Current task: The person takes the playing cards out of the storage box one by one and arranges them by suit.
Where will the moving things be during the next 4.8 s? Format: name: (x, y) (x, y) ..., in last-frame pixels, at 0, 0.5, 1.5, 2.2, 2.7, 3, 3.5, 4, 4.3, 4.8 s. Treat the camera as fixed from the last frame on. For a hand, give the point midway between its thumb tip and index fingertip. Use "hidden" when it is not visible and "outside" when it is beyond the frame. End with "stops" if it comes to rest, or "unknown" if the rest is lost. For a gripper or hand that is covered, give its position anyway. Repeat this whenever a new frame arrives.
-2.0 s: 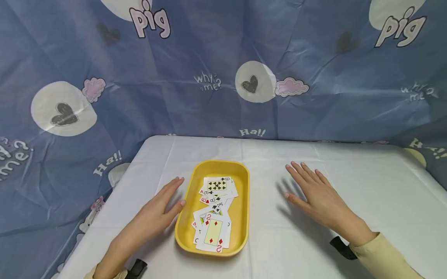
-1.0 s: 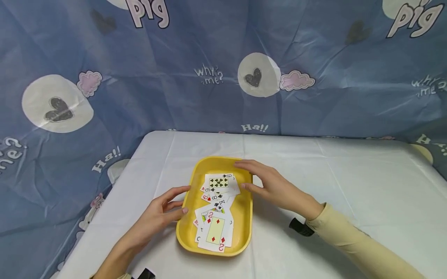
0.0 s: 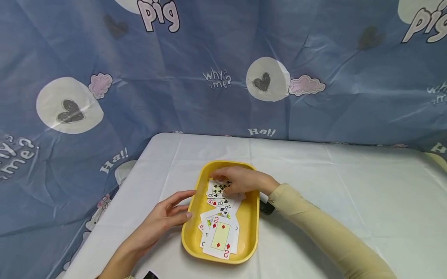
nine of clubs playing card: (221, 189) (220, 197) (218, 198) (223, 189) (227, 185) (239, 177) (271, 176) (280, 188) (278, 188) (277, 185)
right hand: (212, 185) (210, 195) (209, 192) (217, 180) (225, 175) (240, 169) (272, 169) (278, 182) (276, 181) (264, 171)

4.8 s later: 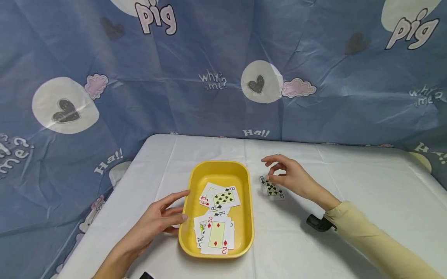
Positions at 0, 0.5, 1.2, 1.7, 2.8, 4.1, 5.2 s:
eight of spades playing card: (223, 198) (223, 198) (222, 198) (216, 198) (212, 191) (238, 157) (297, 177)
right hand: (259, 171) (228, 183) (210, 197) (207, 200) (203, 180) (241, 147) (292, 166)

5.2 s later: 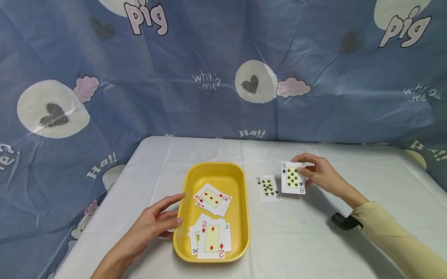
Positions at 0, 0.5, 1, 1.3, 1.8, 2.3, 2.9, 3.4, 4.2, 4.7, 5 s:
eight of spades playing card: (293, 177) (296, 185) (298, 189) stops
three of diamonds playing card: (212, 198) (212, 198) (212, 198) (212, 198) (212, 198) (212, 198) (212, 198) (211, 199) (210, 203) (206, 197) (203, 187)
right hand: (288, 167) (293, 176) (294, 177) (283, 172) (254, 173) (224, 185) (205, 185) (203, 187) (201, 201) (198, 190) (198, 179)

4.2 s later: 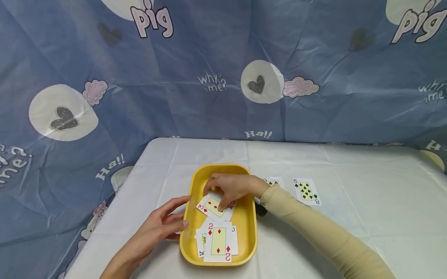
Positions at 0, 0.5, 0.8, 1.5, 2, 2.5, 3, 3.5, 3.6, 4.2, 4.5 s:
three of diamonds playing card: (216, 206) (212, 200) (209, 190) (207, 177) (211, 165) (220, 171) (235, 170) (257, 173) (262, 173) (297, 174) (314, 175)
right hand: (207, 203) (204, 192) (204, 181) (205, 169) (211, 158) (222, 161) (237, 161) (260, 164) (265, 164) (299, 164) (315, 165)

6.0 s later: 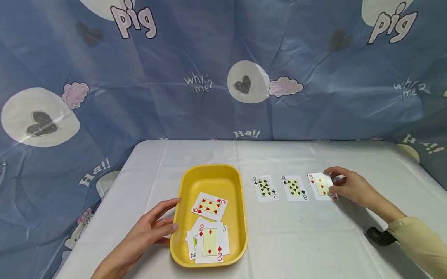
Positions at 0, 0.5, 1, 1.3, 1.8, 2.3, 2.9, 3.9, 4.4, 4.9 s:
six of hearts playing card: (209, 206) (209, 206) (209, 206) (209, 206) (209, 206) (209, 206) (206, 209) (199, 176) (202, 161) (217, 155)
right hand: (321, 181) (315, 174) (283, 173) (256, 181) (212, 192) (198, 196) (197, 208) (194, 169) (203, 152) (220, 148)

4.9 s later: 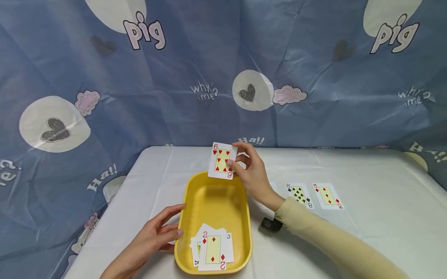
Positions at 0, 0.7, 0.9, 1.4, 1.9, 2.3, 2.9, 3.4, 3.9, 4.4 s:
six of hearts playing card: (223, 161) (277, 165) (292, 167) (335, 174) (362, 194) (356, 194) stops
right hand: (225, 155) (280, 159) (295, 160) (336, 168) (360, 185) (351, 188) (330, 172) (288, 178) (240, 201) (205, 221)

